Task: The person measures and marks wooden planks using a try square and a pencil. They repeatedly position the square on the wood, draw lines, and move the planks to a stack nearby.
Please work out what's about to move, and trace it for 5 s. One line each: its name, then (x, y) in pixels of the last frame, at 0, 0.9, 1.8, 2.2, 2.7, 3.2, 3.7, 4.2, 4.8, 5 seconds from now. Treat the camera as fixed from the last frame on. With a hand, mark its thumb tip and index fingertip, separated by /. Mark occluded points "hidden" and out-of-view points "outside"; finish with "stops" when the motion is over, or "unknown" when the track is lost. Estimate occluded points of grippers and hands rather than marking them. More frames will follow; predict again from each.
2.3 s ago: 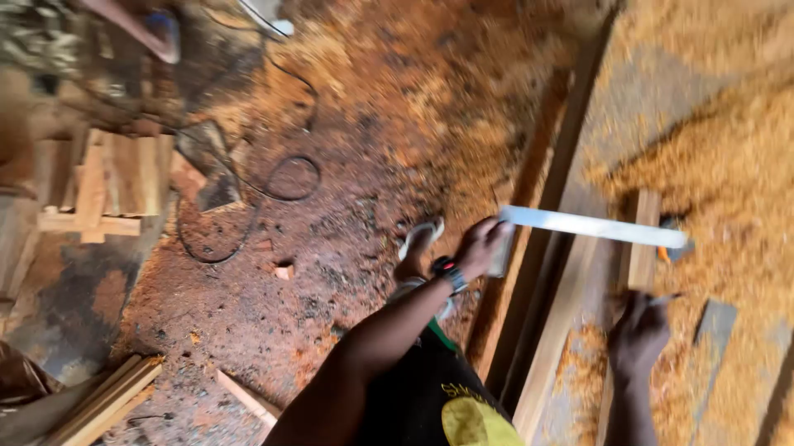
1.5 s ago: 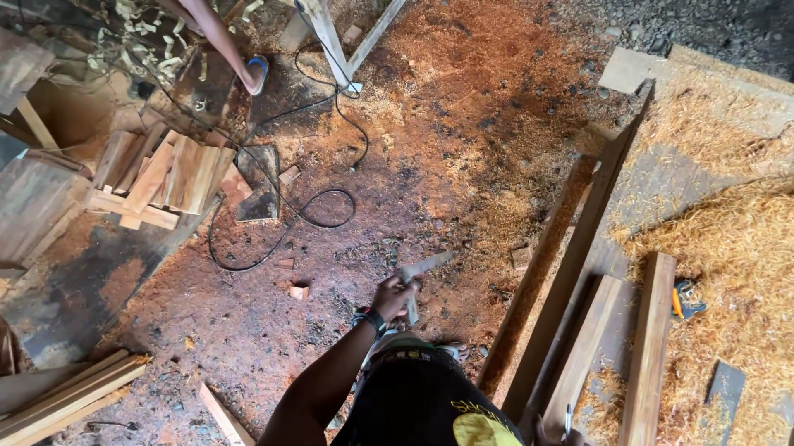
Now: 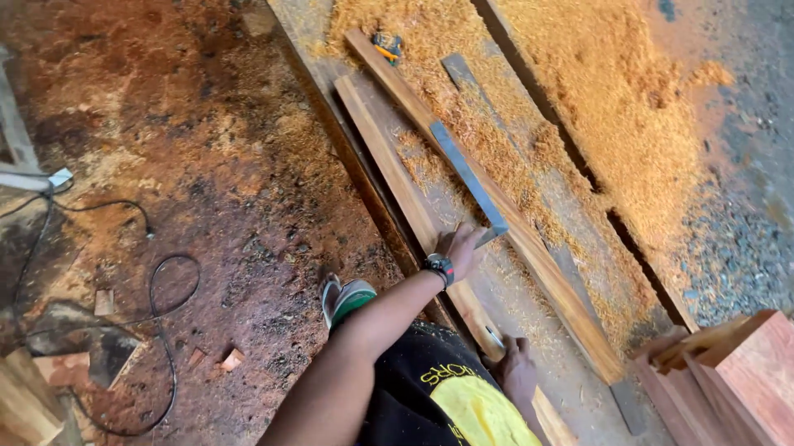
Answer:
metal try square: (476, 192) (478, 184) (478, 184) (478, 184) (478, 184) (478, 184) (502, 193) (513, 311) (526, 313) (525, 313)
pencil: (499, 337) (452, 307) (503, 409) outside (507, 404) (479, 353) (446, 425) (481, 413) (511, 357) (514, 362)
light brown wooden plank: (444, 266) (366, 152) (335, 134) (394, 195) (388, 182) (387, 168) (393, 174) (400, 181) (392, 175) (388, 173)
left hand: (483, 225)/(479, 238) (338, 125)/(377, 146) (258, 38)/(310, 60) (322, 80)/(351, 98) (389, 127)/(376, 137) (405, 167)/(375, 159) (489, 238)/(482, 231) (454, 336)/(468, 339) (465, 332)/(485, 336) (466, 330)/(485, 335)
right hand: (483, 357)/(502, 332) (429, 311)/(446, 291) (485, 388)/(482, 372) (531, 423)/(505, 430) (499, 367)/(493, 369) (480, 340)/(473, 353) (445, 412)/(432, 409) (477, 399)/(467, 399) (497, 344)/(497, 349) (507, 364)/(497, 361)

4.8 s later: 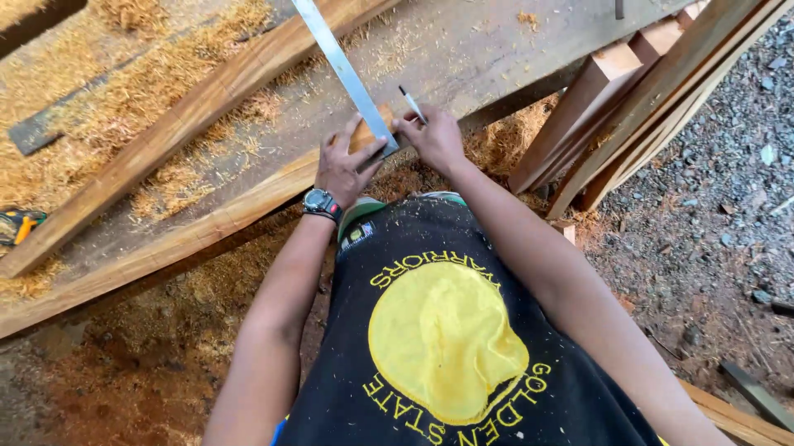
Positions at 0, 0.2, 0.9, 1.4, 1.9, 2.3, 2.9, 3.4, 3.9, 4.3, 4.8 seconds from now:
metal try square: (354, 84) (355, 85) (363, 98) (364, 99) (366, 98) (360, 90) (247, 81) (108, 65) stops
pencil: (413, 105) (421, 101) (508, 153) (424, 120) (421, 137) (406, 126) (411, 136) (297, 152) (286, 163) (368, 105) (415, 85)
light brown wooden plank: (198, 232) (204, 230) (214, 227) (214, 227) (214, 227) (214, 227) (214, 227) (224, 235) (233, 239) (295, 198) (315, 182)
dark-grained wooden plank: (198, 105) (198, 105) (198, 105) (198, 105) (198, 105) (198, 105) (198, 105) (198, 105) (174, 114) (105, 121) (105, 121)
left hand: (382, 160)/(386, 137) (381, 158)/(385, 136) (384, 159)/(387, 140) (386, 162)/(387, 134) (387, 162)/(389, 135) (385, 158)/(389, 136) (224, 140)/(220, 137) (62, 120)/(33, 129) (169, 181)/(146, 154) (209, 243)/(186, 211) (234, 237)/(228, 213)
right hand: (395, 124)/(405, 121) (423, 110)/(419, 122) (502, 138)/(482, 150) (417, 118)/(406, 106) (402, 135)/(403, 139) (393, 119)/(384, 112) (407, 128)/(391, 126) (291, 208)/(287, 169) (301, 208)/(288, 182) (380, 156)/(361, 125) (406, 141)/(394, 106)

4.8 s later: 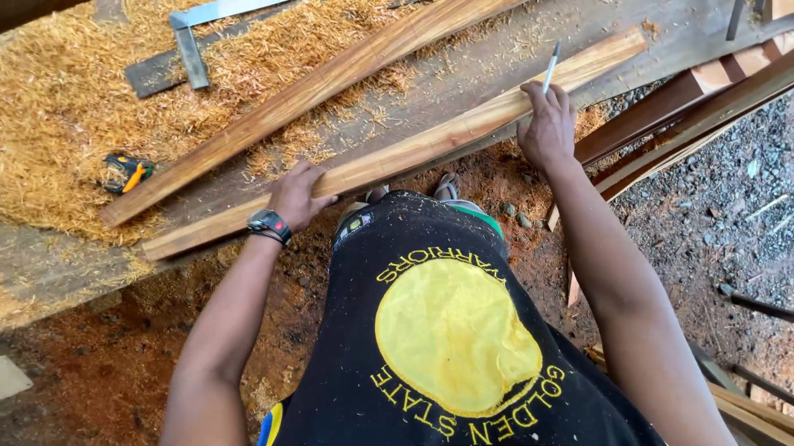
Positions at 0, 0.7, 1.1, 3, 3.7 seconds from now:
pencil: (550, 71) hidden hidden outside (771, 166)
light brown wooden plank: (403, 154) (439, 117) stops
dark-grained wooden plank: (329, 77) (347, 71) (438, 71) outside outside
left hand: (332, 201)/(328, 176) (309, 117)/(296, 92) (322, 140)/(309, 115) outside outside
right hand: (525, 122)/(522, 88) (572, 158)/(560, 150) (552, 196)/(533, 195) (775, 134)/(781, 130) (754, 164)/(756, 154)

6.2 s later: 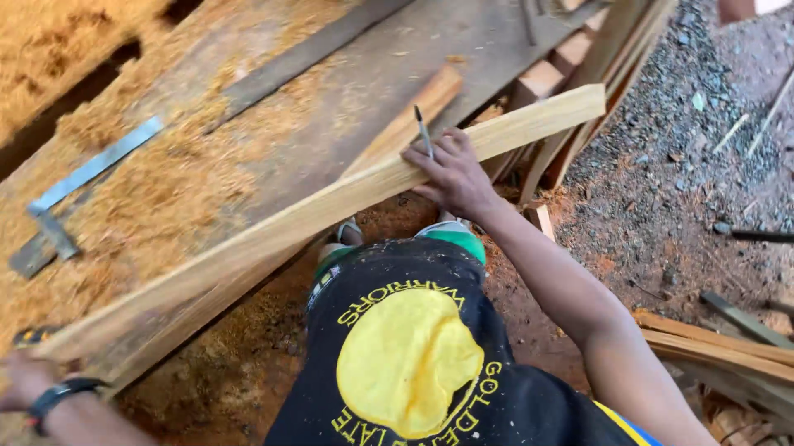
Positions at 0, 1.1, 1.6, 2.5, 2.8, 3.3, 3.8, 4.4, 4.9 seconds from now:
metal try square: (79, 178) outside (276, 205) (296, 195) (317, 202) (314, 195) (314, 192) (313, 189) (313, 195)
pencil: (424, 134) (346, 177) (408, 158) (394, 206) (371, 216) (359, 219) stops
pale yellow wooden plank: (323, 208) (294, 236) (302, 222) (315, 221) (320, 221) (320, 216) stops
right hand: (408, 188)/(404, 152) (343, 223)/(329, 195) (381, 189)/(378, 156) (381, 190)/(385, 190) (354, 203)/(362, 197) (345, 205)/(348, 202) stops

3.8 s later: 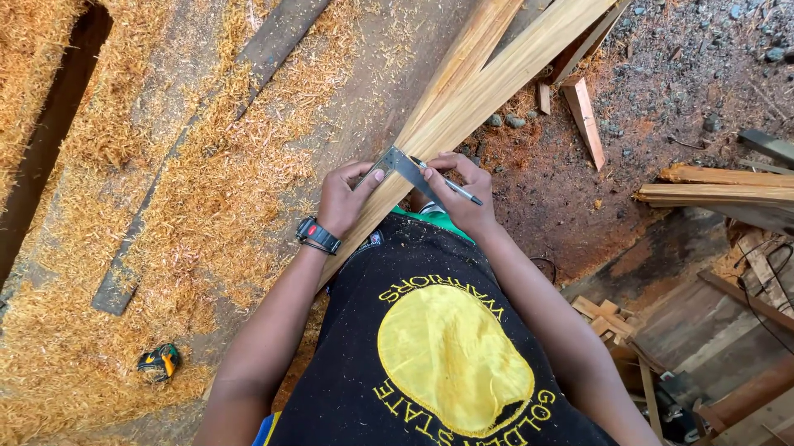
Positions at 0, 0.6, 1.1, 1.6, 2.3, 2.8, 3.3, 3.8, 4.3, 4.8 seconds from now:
metal try square: (418, 180) (418, 177) (420, 183) (428, 195) (400, 205) (398, 199) stops
pencil: (447, 181) (447, 183) (449, 181) (463, 214) (464, 242) (438, 224) (413, 229) (412, 230) stops
pale yellow wooden plank: (395, 183) (393, 184) (394, 187) (396, 189) (378, 203) (376, 205) (374, 207) (371, 209) stops
left hand: (382, 173)/(384, 172) (382, 172)/(383, 172) (382, 171)/(383, 169) (382, 174)/(378, 139) (409, 147)/(386, 153) stops
right hand: (427, 170)/(429, 165) (425, 172)/(426, 168) (429, 171)/(429, 169) (440, 214)/(451, 198) (451, 221)/(442, 209) (416, 210)/(417, 205) (397, 219)/(393, 210) (396, 221)/(393, 209) (396, 222)/(391, 212) (391, 225)/(388, 212)

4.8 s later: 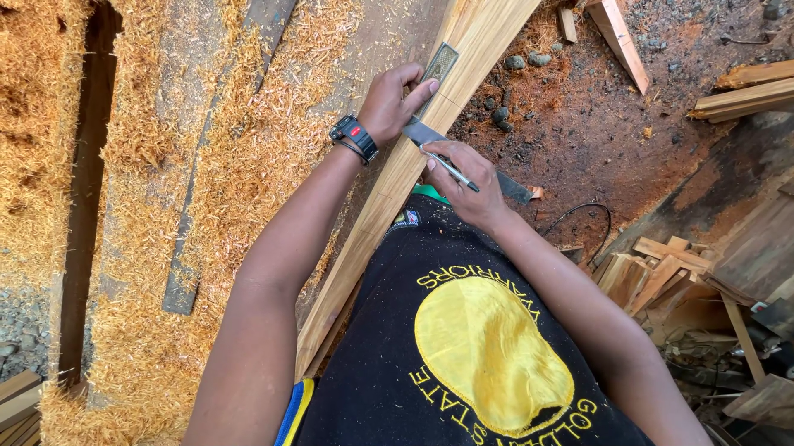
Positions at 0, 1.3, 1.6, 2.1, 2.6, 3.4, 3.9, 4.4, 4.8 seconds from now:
metal try square: (429, 139) (343, 44) stops
pencil: (449, 168) (402, 130) (590, 34) outside outside outside outside outside outside
pale yellow wooden plank: (404, 165) (429, 131) (535, 69) outside outside outside outside outside hidden
pale yellow wooden plank: hidden hidden hidden outside outside outside outside outside (524, 62)
left hand: (438, 81)/(412, 94) (376, 220)/(336, 185) (410, 212)/(369, 186) outside outside outside outside outside unknown
right hand: (431, 163)/(425, 150) (411, 148)/(400, 142) (570, 62)/(579, 21) outside outside outside outside outside (656, 0)/outside

